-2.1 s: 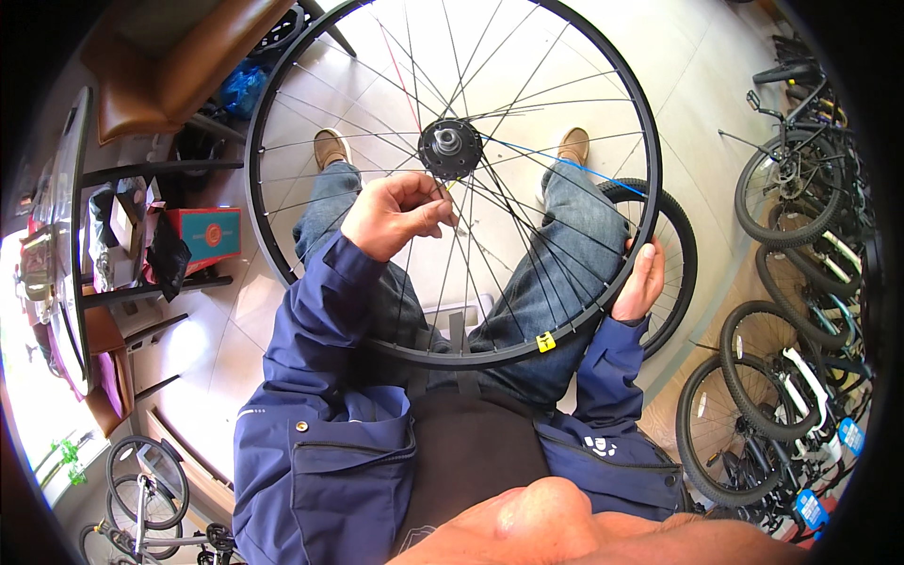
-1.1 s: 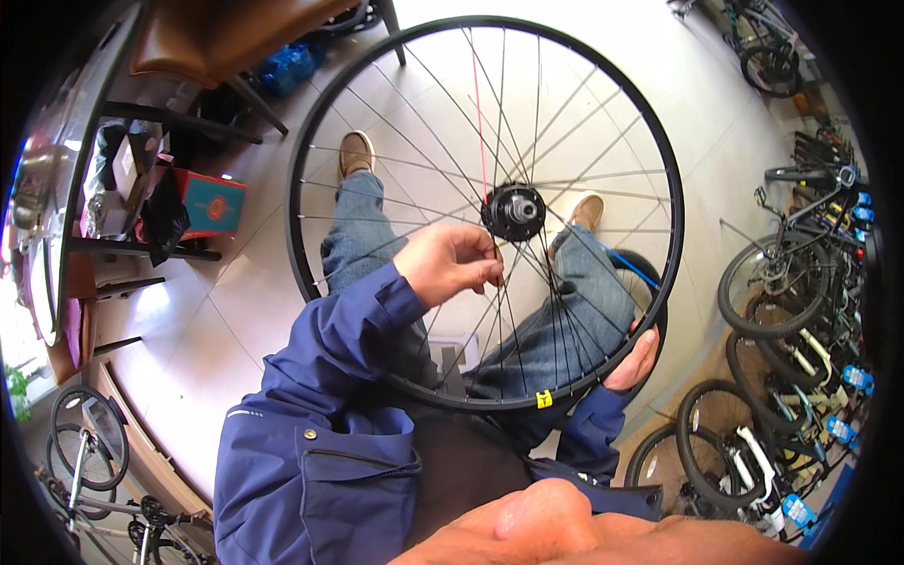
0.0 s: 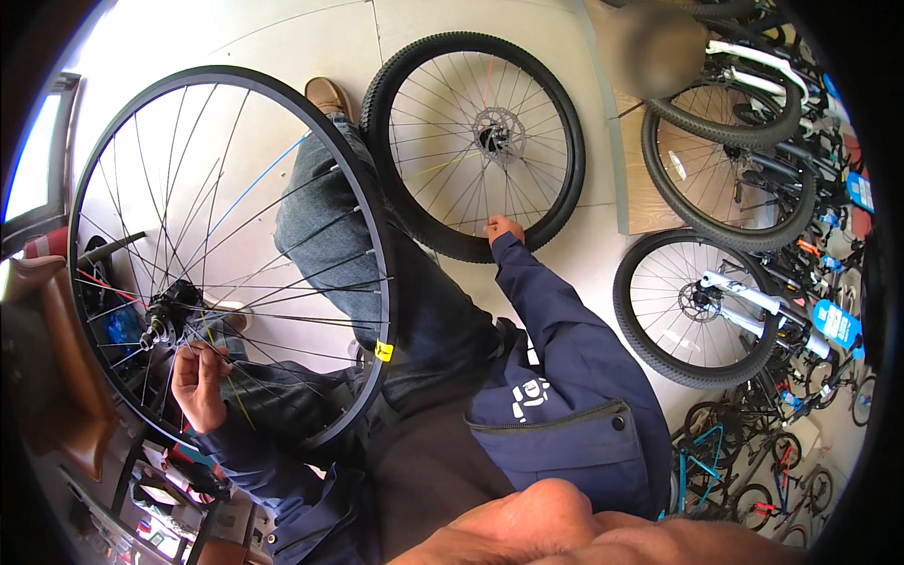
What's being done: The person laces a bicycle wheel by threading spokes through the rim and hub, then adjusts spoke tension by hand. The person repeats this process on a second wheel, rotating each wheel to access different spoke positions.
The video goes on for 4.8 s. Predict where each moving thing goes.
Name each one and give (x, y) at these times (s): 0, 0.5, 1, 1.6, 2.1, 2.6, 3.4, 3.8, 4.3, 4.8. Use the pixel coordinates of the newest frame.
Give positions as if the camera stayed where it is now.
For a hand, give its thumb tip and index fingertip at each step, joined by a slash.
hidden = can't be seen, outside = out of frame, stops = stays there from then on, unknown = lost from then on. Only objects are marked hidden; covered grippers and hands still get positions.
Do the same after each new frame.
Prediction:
left hand: (205, 350)/(206, 357) (202, 349)/(203, 353) (204, 350)/(206, 349) (207, 347)/(209, 346) (201, 345)/(204, 342) (195, 338)/(200, 341) (198, 330)/(206, 332) (214, 325)/(222, 323) stops
right hand: (483, 228)/(489, 222) (487, 253)/(495, 236) (482, 262)/(467, 236) (480, 259)/(468, 233) (467, 253)/(464, 234) (463, 254)/(461, 232) (458, 246)/(456, 233) (468, 241)/(467, 220) stops

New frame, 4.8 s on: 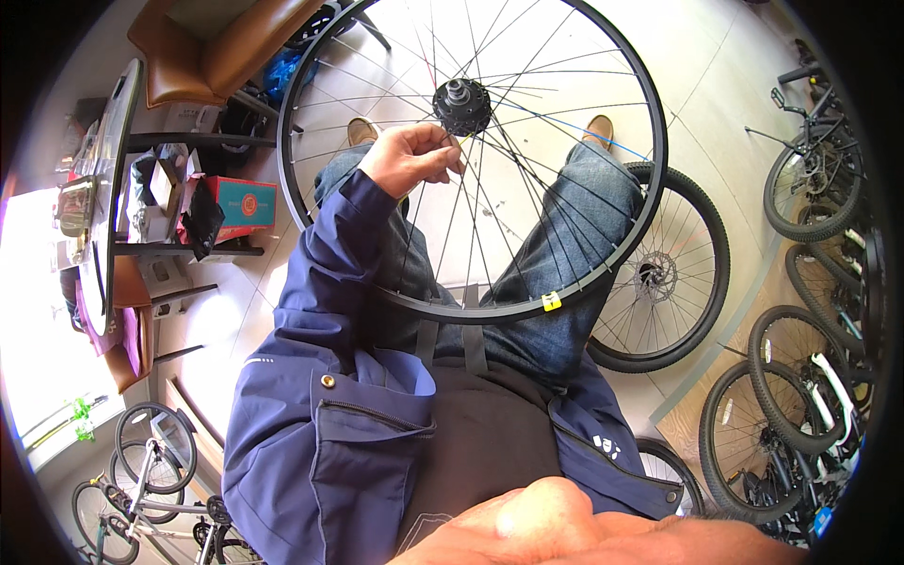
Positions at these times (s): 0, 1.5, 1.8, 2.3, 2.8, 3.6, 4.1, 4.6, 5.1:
left hand: (458, 152)/(457, 155) (434, 148)/(428, 158) (433, 150)/(427, 159) (430, 148)/(426, 156) (432, 149)/(428, 156) (450, 153)/(448, 161) (451, 152)/(451, 162) (457, 163)/(455, 161) (461, 173)/(452, 161)

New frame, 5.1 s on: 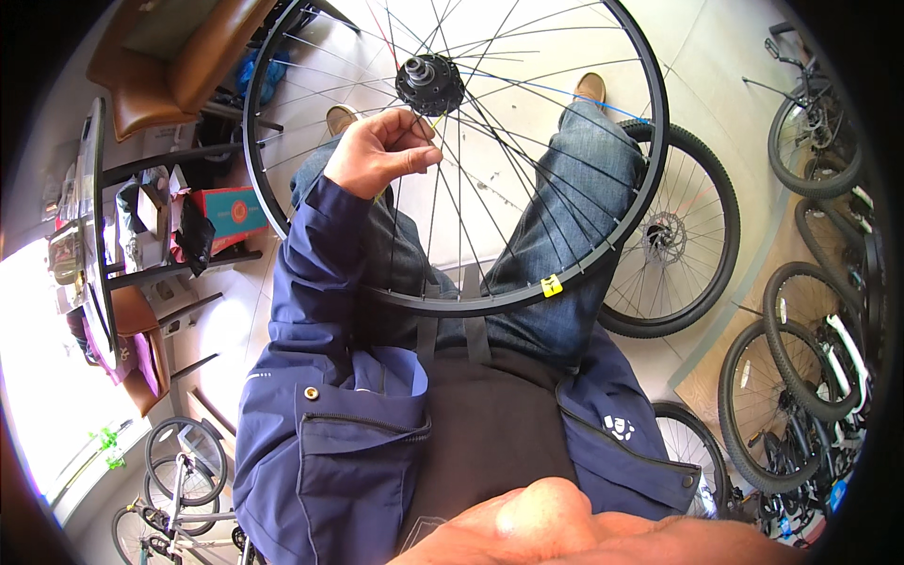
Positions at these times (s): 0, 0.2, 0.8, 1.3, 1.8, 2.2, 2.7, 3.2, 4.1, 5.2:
black tireless spoked wheel: (441, 103) (439, 103) (438, 103) (433, 100) (432, 100) (434, 101) (430, 101) (429, 102) (433, 97) (424, 84)
wheel with tire and disc rotor: (654, 233) (654, 233) (654, 233) (654, 233) (654, 233) (654, 233) (654, 233) (654, 233) (671, 254) (821, 330)
left hand: (439, 155)/(429, 143) (437, 156)/(427, 142) (408, 154)/(399, 141) (396, 147)/(387, 136) (395, 147)/(387, 137) (398, 149)/(390, 136) (393, 147)/(384, 135) (393, 149)/(380, 139) (403, 147)/(395, 137) (397, 116)/(391, 109)
right hand: (572, 293)/(580, 274) (571, 293)/(578, 275) (558, 296)/(580, 277) (567, 279)/(575, 272) (567, 274)/(568, 247) (572, 272)/(586, 257) (566, 275)/(589, 267) (593, 243)/(604, 255) (648, 270)/(647, 283) (751, 353)/(744, 376)

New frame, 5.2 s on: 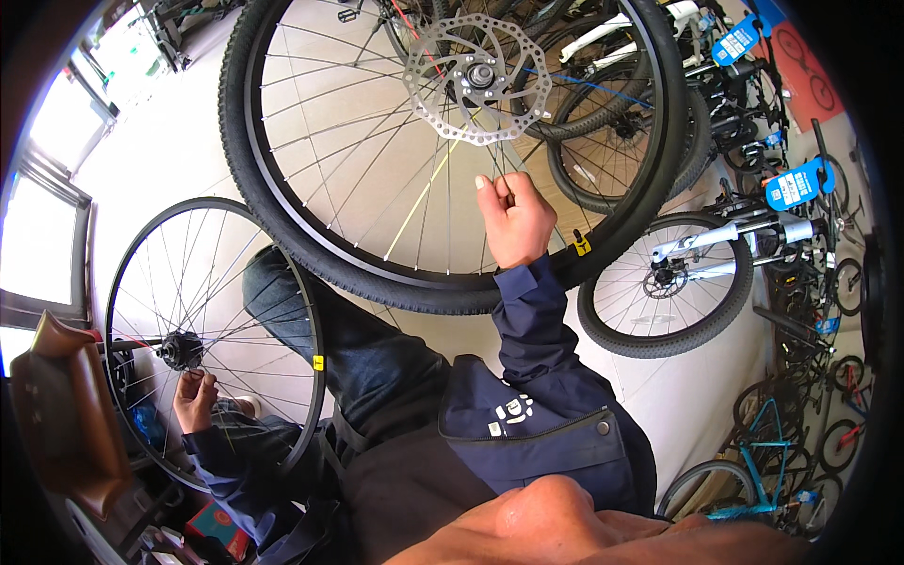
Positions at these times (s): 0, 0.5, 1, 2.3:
wheel with tire and disc rotor: (463, 92) (466, 82) (467, 72) hidden

